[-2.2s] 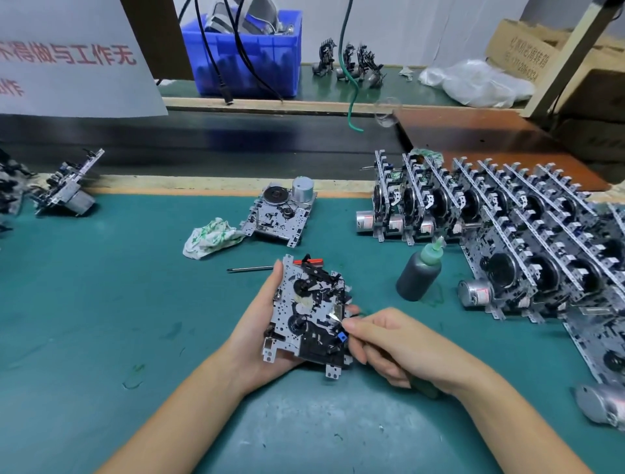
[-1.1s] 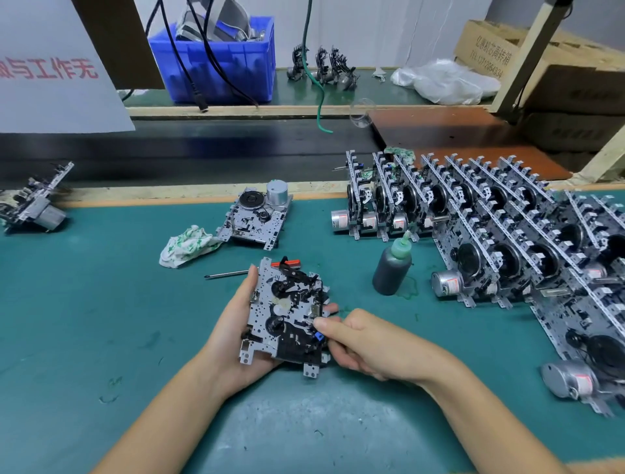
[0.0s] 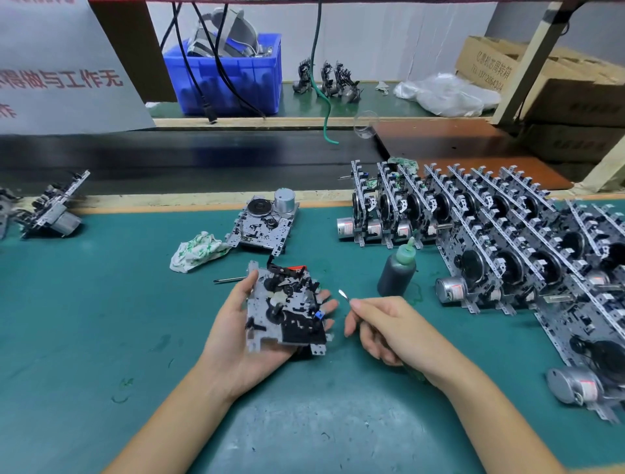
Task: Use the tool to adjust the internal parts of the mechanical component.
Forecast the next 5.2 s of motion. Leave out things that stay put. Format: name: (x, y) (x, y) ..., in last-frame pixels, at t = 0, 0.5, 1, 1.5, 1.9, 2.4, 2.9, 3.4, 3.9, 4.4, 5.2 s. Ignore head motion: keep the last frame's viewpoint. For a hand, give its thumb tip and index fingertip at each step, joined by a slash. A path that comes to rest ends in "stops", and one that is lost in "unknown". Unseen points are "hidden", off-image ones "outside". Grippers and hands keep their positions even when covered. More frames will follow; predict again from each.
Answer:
metal cassette mechanism with blue part: (285, 309) (285, 312) (297, 321) (298, 321) (298, 322) (298, 321) (296, 319) (288, 313) (293, 329) (313, 347) (327, 327)
green-handled screwdriver: (381, 334) (375, 353) (375, 353) (375, 353) (375, 353) (375, 353) (375, 353) (375, 353) (391, 328) hidden hidden
dark lubricant bottle with green cap: (396, 273) (398, 272) (413, 254) (400, 277) (396, 279) (397, 279) (394, 265) (383, 272) stops
left hand: (262, 268)/(315, 282) (248, 268)/(313, 280) (277, 273)/(330, 287) (277, 272)/(330, 290) (278, 273)/(331, 292) (277, 273)/(330, 291) (251, 266)/(324, 293) (240, 258)/(319, 285) (283, 270)/(336, 300) (275, 271)/(321, 329) (327, 370)/(277, 374)
right hand: (348, 298)/(346, 332) (374, 286)/(399, 265) (418, 255)/(406, 251) (399, 259)/(390, 270) (395, 262)/(386, 272) (395, 265)/(385, 271) (372, 272)/(398, 259) (374, 278)/(408, 259) (377, 349)/(373, 321) (344, 381)/(375, 349) (352, 364)/(388, 352)

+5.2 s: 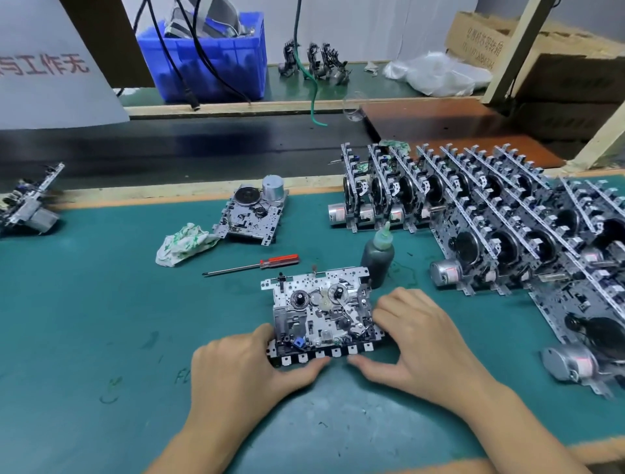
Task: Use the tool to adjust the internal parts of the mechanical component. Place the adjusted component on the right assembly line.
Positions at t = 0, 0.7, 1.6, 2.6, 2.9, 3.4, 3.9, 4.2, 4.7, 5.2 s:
metal cassette mechanism with blue part: (321, 316) (322, 313) (330, 313) (329, 314) (328, 312) (325, 315) (335, 316) (330, 316) stops
left hand: (322, 360)/(271, 366) (332, 357)/(269, 356) (329, 379)/(269, 363) (324, 359)/(267, 367) (320, 344)/(265, 365) (325, 361)/(265, 361) (339, 383)/(276, 367) (332, 369)/(268, 370) (334, 383)/(275, 364) (330, 361)/(263, 365)

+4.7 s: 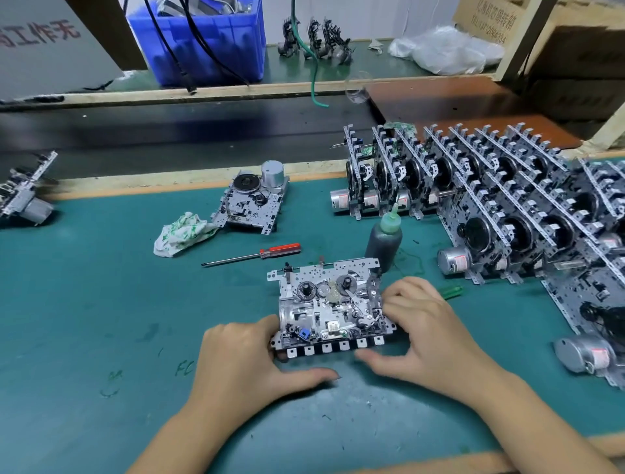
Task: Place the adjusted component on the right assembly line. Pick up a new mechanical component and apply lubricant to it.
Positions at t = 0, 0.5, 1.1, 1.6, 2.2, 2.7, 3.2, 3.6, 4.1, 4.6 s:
metal cassette mechanism with blue part: (329, 308) (328, 308) (316, 314) (324, 310) stops
left hand: (338, 377)/(276, 358) (333, 355)/(265, 358) (252, 293)/(247, 352) (324, 279)/(324, 262) (340, 281)/(339, 279) (335, 282)/(345, 277) (337, 283)/(344, 280) (337, 284)/(349, 279) (336, 285)/(349, 284) (340, 286)/(347, 277)
right hand: (353, 346)/(397, 335) (351, 337)/(395, 336) (366, 288)/(386, 353) (339, 322)/(345, 278) (331, 321)/(334, 292) (331, 322)/(338, 302) (335, 318)/(334, 282) (332, 319)/(336, 287) (331, 320)/(332, 287) (359, 329)/(374, 308)

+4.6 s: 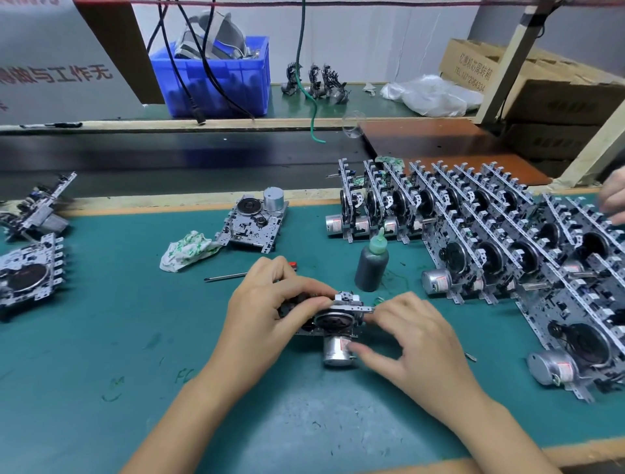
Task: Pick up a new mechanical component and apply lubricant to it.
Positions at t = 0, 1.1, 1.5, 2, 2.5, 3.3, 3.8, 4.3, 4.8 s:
metal cassette mechanism with blue part: (318, 319) (319, 317) (320, 315) (318, 316) (310, 316) (301, 305) (305, 302) (305, 305) (308, 308)
left hand: (332, 297)/(338, 290) (329, 299)/(334, 299) (333, 296)/(339, 296) (331, 299)/(337, 293) (255, 274)/(258, 317) (300, 357)/(261, 258) (294, 343)/(273, 265) (296, 346)/(265, 241) (307, 315)/(277, 246)
right hand: (348, 339)/(362, 322) (325, 329)/(326, 303) (329, 334)/(335, 292) (339, 331)/(358, 313) (353, 275)/(374, 340) (344, 315)/(341, 321) (331, 340)/(340, 317) (328, 344)/(340, 322) (325, 353)/(351, 341)

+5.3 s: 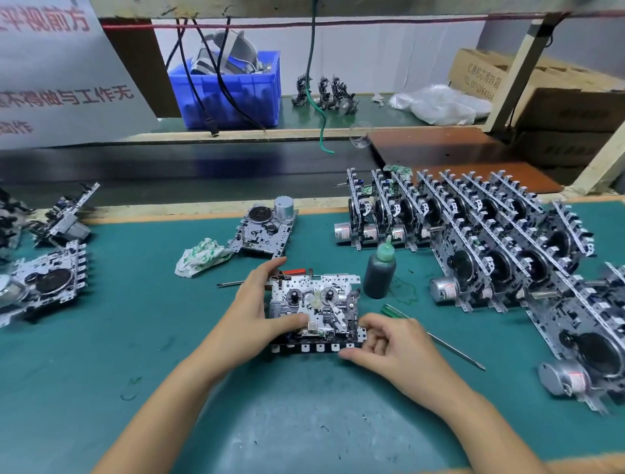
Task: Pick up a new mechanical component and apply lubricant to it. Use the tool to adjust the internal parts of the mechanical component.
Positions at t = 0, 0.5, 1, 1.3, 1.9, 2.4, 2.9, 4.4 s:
metal cassette mechanism with blue part: (315, 313) (313, 312) (310, 312) (313, 311) (312, 316) (342, 347) (371, 335) (533, 346)
left hand: (308, 316)/(289, 253) (315, 324)/(280, 255) (314, 354)/(277, 268) (315, 370)/(281, 265) (314, 367)/(286, 269) (336, 382)/(323, 327) (356, 320)/(349, 305) (512, 286)/(515, 279)
right hand: (333, 356)/(358, 348) (335, 357)/(354, 340) (329, 366)/(365, 351) (326, 361)/(365, 347) (330, 353)/(364, 351) (376, 361)/(404, 377) (403, 348)/(443, 364) (575, 360)/(618, 402)

